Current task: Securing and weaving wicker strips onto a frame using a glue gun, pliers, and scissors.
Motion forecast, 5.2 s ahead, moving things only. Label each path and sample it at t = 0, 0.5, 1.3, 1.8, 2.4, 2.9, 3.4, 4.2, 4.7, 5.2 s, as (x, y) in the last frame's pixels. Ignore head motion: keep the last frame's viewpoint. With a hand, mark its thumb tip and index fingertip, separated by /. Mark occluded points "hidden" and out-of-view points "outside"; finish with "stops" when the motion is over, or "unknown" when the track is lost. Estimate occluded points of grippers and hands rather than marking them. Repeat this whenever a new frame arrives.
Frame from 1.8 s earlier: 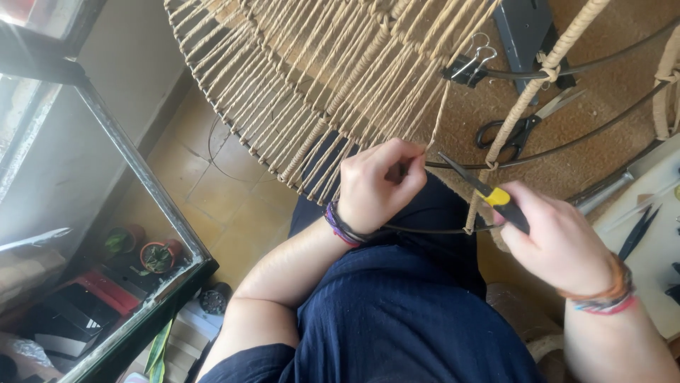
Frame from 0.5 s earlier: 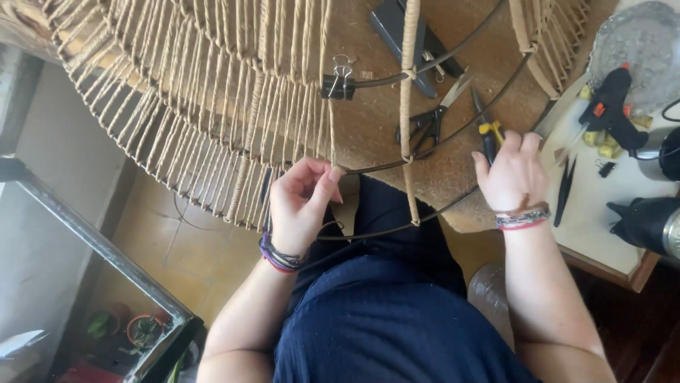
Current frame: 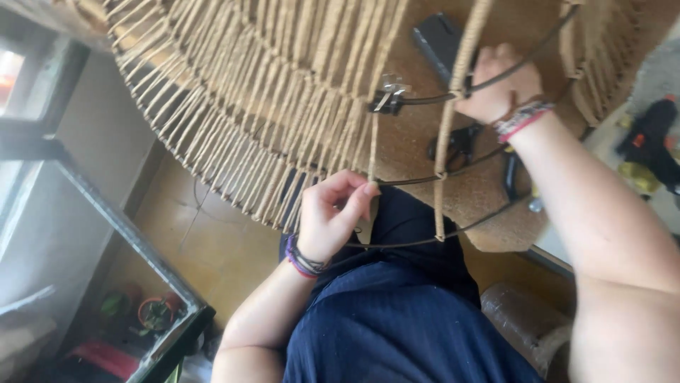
dark grey stapler: (452, 53) (585, 197) (417, 220) (410, 215) (406, 217) (410, 217) (420, 218) (495, 229) (491, 211) (473, 145)
left hand: (369, 190)/(373, 194) (365, 192)/(374, 193) (355, 200)/(357, 202) (353, 201)/(354, 196) (352, 207)/(352, 203) (354, 207)/(354, 203) (359, 203)/(363, 201) (358, 184)/(377, 188) (376, 195)/(392, 182) (355, 189)/(358, 166)
right hand: (458, 99)/(487, 69) (568, 262)/(543, 207) (435, 248)/(429, 213) (423, 241)/(419, 209) (411, 252)/(418, 212) (418, 249)/(423, 216) (433, 251)/(434, 215) (487, 258)/(491, 225) (482, 240)/(511, 204) (507, 187)/(531, 170)

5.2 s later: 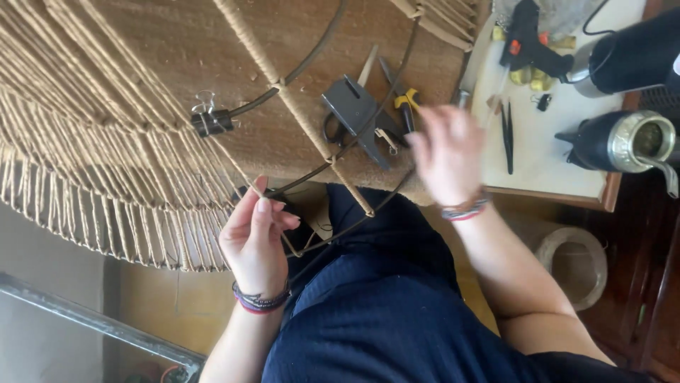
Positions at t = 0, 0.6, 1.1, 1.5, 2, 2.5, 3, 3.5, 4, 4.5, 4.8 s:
black tweezers: (508, 136) (415, 165) (306, 198) (305, 198) (304, 197) (299, 189) (291, 184) (285, 183) (281, 183) (280, 182) (303, 174)
left hand: (261, 204)/(255, 181) (252, 206)/(250, 189) (263, 212)/(257, 200) (265, 215)/(256, 203) (265, 213)/(256, 204) (257, 207)/(250, 200) (255, 210)/(250, 204) (253, 211)/(249, 209) (250, 212)/(246, 212) stops
right hand: (410, 132)/(423, 106) (517, 155)/(515, 143) (339, 198)/(318, 187) (337, 198)/(312, 191) (335, 197)/(312, 190) (324, 190)/(296, 181) (316, 176)/(290, 175) (306, 173)/(287, 174) (301, 174)/(286, 175) (302, 169)/(281, 173) (315, 177)/(292, 171)

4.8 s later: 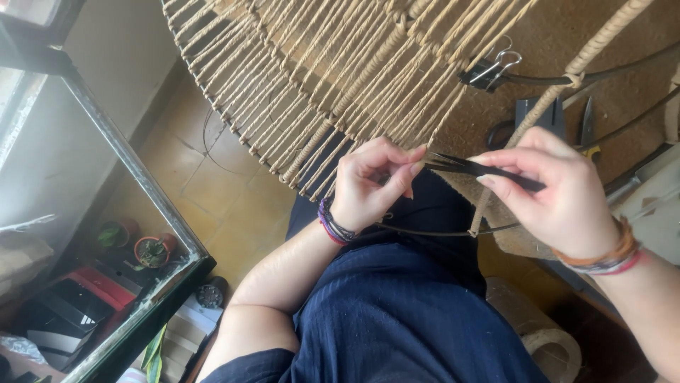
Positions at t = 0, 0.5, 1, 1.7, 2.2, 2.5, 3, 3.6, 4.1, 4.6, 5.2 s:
dark grey stapler: (540, 117) (540, 117) (540, 117) (540, 117) (540, 117) (540, 117) (540, 117) (540, 117) (540, 117) (540, 117) (559, 149)
black tweezers: (480, 170) (484, 172) (478, 169) (460, 161) (460, 160) (470, 167) (484, 179) (489, 177) (495, 179) (628, 188) (589, 113)
left hand: (415, 170)/(411, 170) (417, 170)/(415, 167) (415, 168)/(415, 164) (415, 167)/(415, 162) (413, 166)/(416, 159) (415, 165)/(419, 156) (420, 171)/(426, 152) (422, 172)/(427, 155) (422, 170)/(422, 163) (413, 160)/(408, 155) (419, 158)/(418, 156)
right hand: (488, 180)/(476, 161) (489, 180)/(479, 160) (484, 179)/(475, 162) (488, 171)/(474, 157) (487, 167)/(473, 154) (480, 182)/(470, 164) (488, 184)/(482, 164) (489, 184)/(477, 165) (516, 196)/(510, 174) (593, 209)/(599, 184) (501, 188)/(553, 161)

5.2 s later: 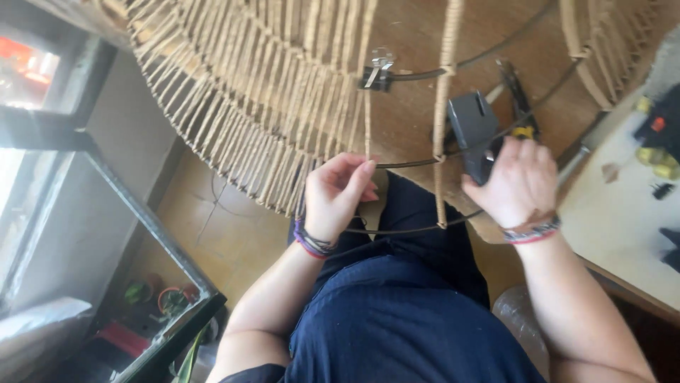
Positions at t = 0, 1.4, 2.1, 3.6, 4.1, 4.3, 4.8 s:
yellow and black pliers: (523, 128) (523, 128) (523, 128) (523, 128) (523, 128) (523, 128) (538, 189)
dark grey stapler: (475, 133) (404, 184) (412, 187) (535, 177) (465, 110) stops
left hand: (370, 165)/(370, 163) (351, 185)/(360, 180) (352, 185)/(357, 181) (484, 221)/(484, 209) (462, 211)/(469, 199) (437, 194)/(443, 184) (359, 159)/(364, 147)
right hand: (471, 179)/(512, 145) (451, 214)/(438, 175) (452, 215)/(441, 176) (507, 204)/(551, 173) (463, 149)/(513, 118) (498, 176)/(537, 146) (542, 222)/(528, 188)

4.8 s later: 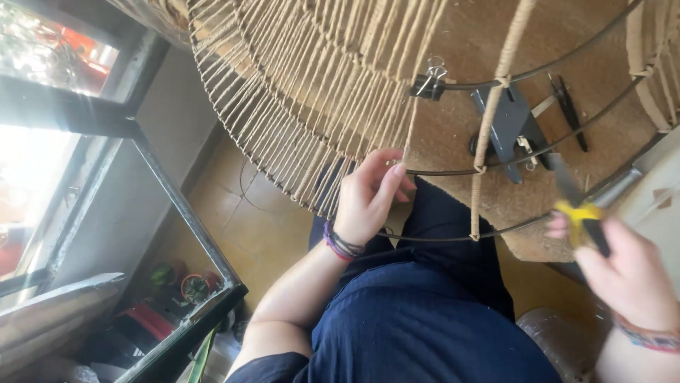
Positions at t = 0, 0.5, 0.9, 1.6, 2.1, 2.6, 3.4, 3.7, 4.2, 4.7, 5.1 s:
yellow and black pliers: (579, 213) (460, 185) (460, 180) (467, 194) (560, 185) (563, 135) stops
small brown paper piece: (662, 197) (662, 197) (662, 197) (662, 197) (662, 197) (662, 197) (543, 241) (512, 220) (398, 167) (443, 190) (537, 228)
left hand: (399, 169)/(403, 156) (399, 172)/(405, 168) (398, 174)/(406, 168) (401, 178)/(403, 178) (466, 201)/(462, 198) (541, 245)/(543, 242) (555, 240)/(539, 236) (501, 215)/(497, 219) (386, 157)/(393, 171) (429, 185)/(430, 191) (529, 220)/(517, 230)
right hand: (581, 247)/(568, 211) (474, 212)/(458, 175) (483, 202)/(462, 171) (495, 221)/(474, 180) (542, 210)/(568, 191) (642, 212)/(660, 211) (545, 239)/(547, 231) outside unknown

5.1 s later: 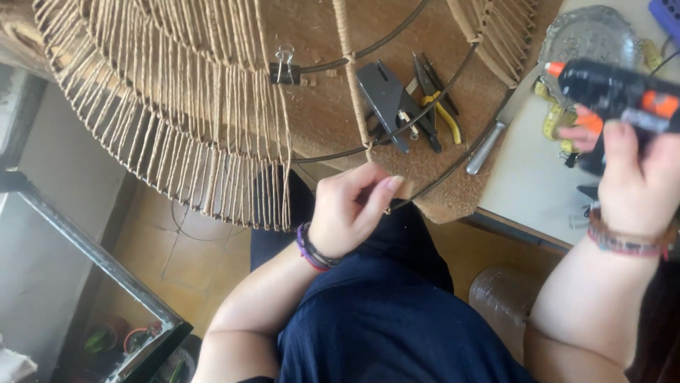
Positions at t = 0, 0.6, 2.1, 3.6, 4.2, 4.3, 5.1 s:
black and orange glue gun: (614, 96) (524, 232) (502, 234) (567, 146) (557, 121) (554, 115) hidden
small brown paper piece: (404, 187) (422, 207) (421, 217) (409, 214) (294, 164) (291, 157) (317, 160)
left hand: (394, 182)/(390, 194) (417, 210)/(410, 213) (414, 218)/(407, 220) (404, 215)/(408, 206) (287, 173)/(281, 160) (277, 163)/(277, 154) (287, 170)/(287, 154)
right hand: (617, 122)/(618, 96) (525, 250)/(547, 213) (504, 244)/(532, 215) (548, 155)/(587, 135) (562, 128)/(562, 90) (409, 166)/(401, 159) (323, 183)/(323, 193)

